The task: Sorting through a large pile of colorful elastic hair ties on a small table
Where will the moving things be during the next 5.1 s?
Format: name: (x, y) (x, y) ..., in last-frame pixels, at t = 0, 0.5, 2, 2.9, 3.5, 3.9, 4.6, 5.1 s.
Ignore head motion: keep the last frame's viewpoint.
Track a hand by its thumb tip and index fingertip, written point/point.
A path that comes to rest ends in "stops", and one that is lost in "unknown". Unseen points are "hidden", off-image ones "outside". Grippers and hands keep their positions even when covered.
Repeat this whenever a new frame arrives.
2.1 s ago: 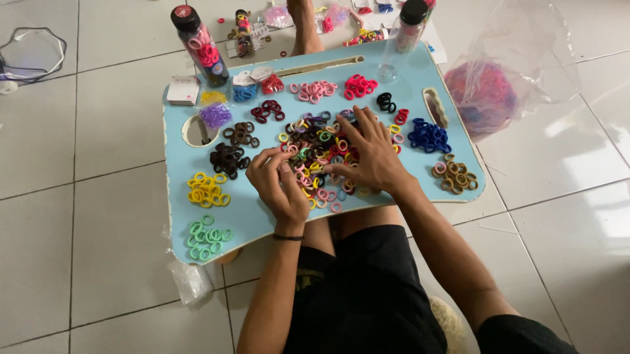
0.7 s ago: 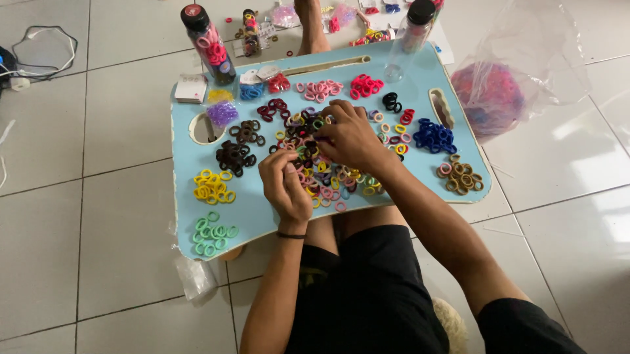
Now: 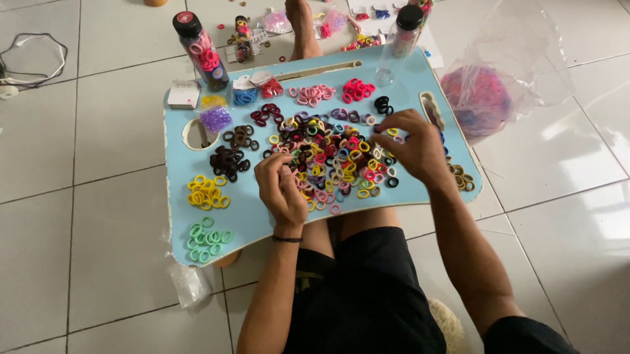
navy blue hair tie: (377, 129) (432, 147) hidden hidden hidden hidden hidden hidden
left hand: (282, 167)/(292, 160) (284, 167)/(293, 159) (348, 246)/(339, 284) (292, 142)/(311, 123) (276, 127)/(278, 123) (275, 127)/(271, 126) (281, 111)/(278, 109) (281, 103)/(276, 106)
right hand: (373, 140)/(377, 131) (433, 151)/(438, 148) (380, 169)/(382, 174) stops

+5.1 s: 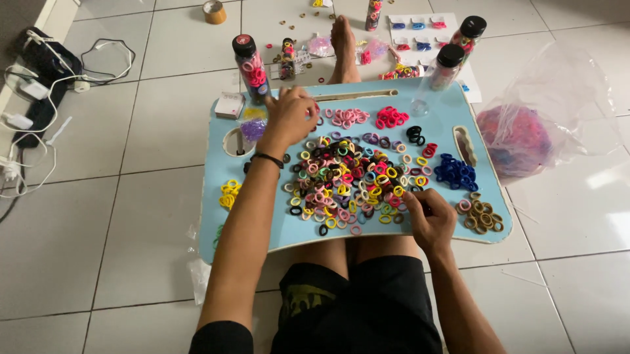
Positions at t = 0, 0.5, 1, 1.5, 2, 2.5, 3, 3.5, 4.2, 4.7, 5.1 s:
dark brown hair tie: hidden hidden (294, 159) (306, 156) (363, 210) (258, 154) (253, 124) (271, 144) hidden hidden hidden
left hand: (315, 119)/(310, 121) (300, 125)/(298, 122) (295, 165)/(296, 161) (307, 161)/(303, 157) (362, 214)/(359, 205) (262, 156)/(263, 153) (255, 130)/(255, 127) (270, 142)/(265, 145) (251, 153)/(248, 154) (257, 155)/(259, 153) (263, 151)/(261, 149)
right hand: (407, 193)/(408, 200) (406, 193)/(407, 197) (405, 192)/(406, 198) (407, 192)/(408, 199) (366, 216)/(368, 203) (385, 214)/(383, 205) (397, 210)/(396, 203) (401, 208)/(400, 202) (403, 210)/(402, 205) (407, 209)/(405, 204) (410, 209)/(409, 206)

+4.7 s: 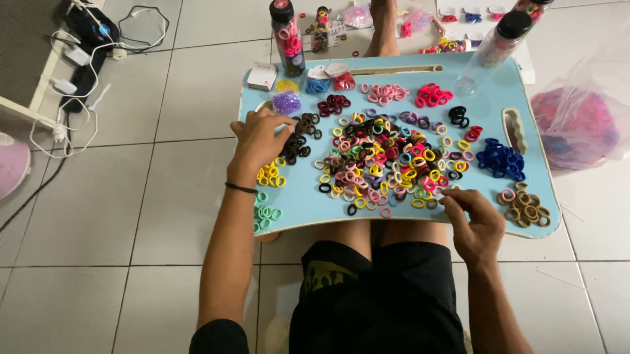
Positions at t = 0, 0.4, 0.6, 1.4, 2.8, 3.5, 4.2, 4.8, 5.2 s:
dark brown hair tie: hidden hidden hidden hidden hidden hidden (351, 108) (311, 116) hidden
left hand: (290, 131)/(292, 129) (296, 128)/(294, 125) (300, 135)/(300, 124) (305, 118)/(307, 114) (387, 144)/(375, 119) (341, 206)/(350, 202) (387, 262)/(370, 269) (379, 263)/(364, 270) (378, 270)/(372, 274)
right hand: (447, 197)/(445, 191) (451, 198)/(449, 194) (450, 198)/(449, 194) (450, 198)/(448, 193) (389, 140)/(393, 118) (412, 134)/(413, 114) (349, 108)/(354, 108) (310, 112)/(315, 115) (338, 111)/(337, 109)

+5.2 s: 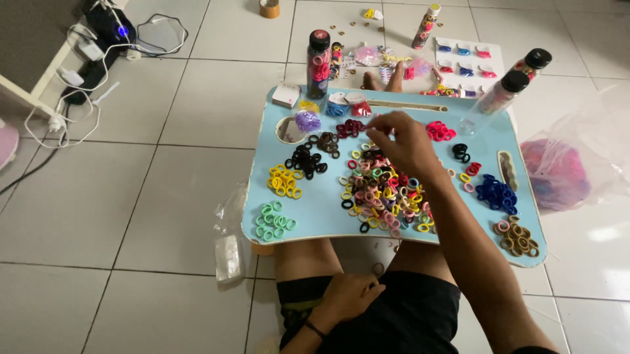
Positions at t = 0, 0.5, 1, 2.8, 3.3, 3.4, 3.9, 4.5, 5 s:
left hand: (383, 287)/(376, 291) (266, 289)/(262, 307) (231, 325)/(230, 335) unknown
right hand: (369, 132)/(367, 130) (464, 310)/(466, 330) (481, 299)/(473, 343) (480, 294)/(472, 339) (479, 296)/(473, 339) (480, 292)/(475, 332) (477, 295)/(471, 336) (508, 288)/(495, 298) (408, 185)/(413, 154)

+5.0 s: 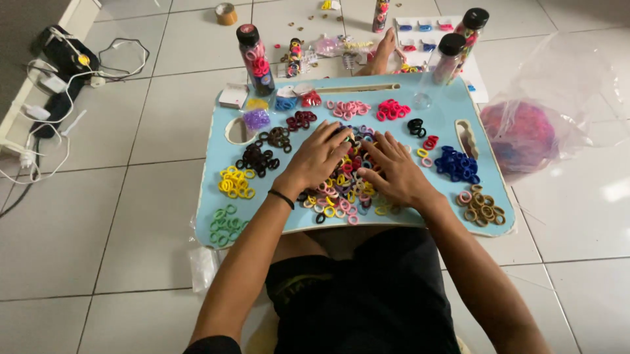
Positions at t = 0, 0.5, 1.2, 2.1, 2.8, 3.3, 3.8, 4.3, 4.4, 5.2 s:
black hair tie: hidden hidden hidden (373, 168) (251, 162) hidden hidden hidden hidden hidden
dark hair tie: hidden hidden hidden hidden hidden hidden hidden (349, 203) (349, 200) (239, 167)
left hand: (347, 147)/(351, 133) (338, 130)/(344, 124) (318, 119)/(333, 122) (320, 120)/(333, 127) (307, 130)/(272, 142) (326, 129)/(332, 128) (326, 128)/(333, 126) (325, 131)/(333, 128) (324, 130)/(332, 127) (330, 130)/(335, 123)
right hand: (359, 174)/(362, 141) (359, 173)/(364, 141) (406, 148)/(403, 143) (368, 174)/(371, 170) (267, 168)/(262, 160) (370, 198)/(370, 189) (358, 202)/(360, 198) (345, 203)/(356, 203) (346, 200)/(357, 201) (243, 183)/(248, 180)

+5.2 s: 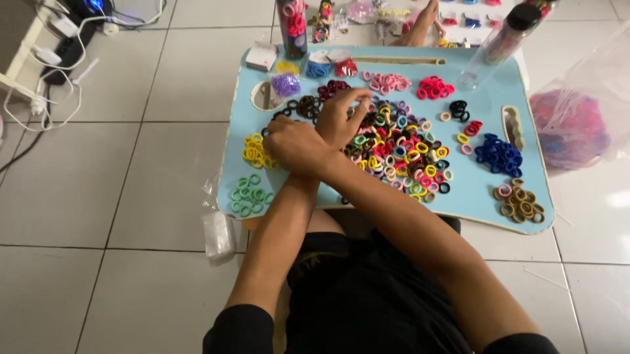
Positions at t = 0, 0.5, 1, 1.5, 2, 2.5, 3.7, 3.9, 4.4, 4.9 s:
left hand: (368, 101)/(374, 93) (353, 128)/(354, 130) (368, 238)/(368, 236) (364, 252)/(356, 248) (369, 254)/(366, 250) (371, 249)/(370, 244) (354, 224)/(352, 220) (364, 233)/(362, 231) (369, 241)/(374, 232) (366, 238)/(375, 232)
right hand: (269, 151)/(274, 149) (392, 257)/(385, 253) (393, 273)/(392, 282) (399, 264)/(395, 275) (401, 259)/(395, 268) (400, 254)/(393, 262) (400, 247)/(391, 255) (405, 247)/(394, 254) stops

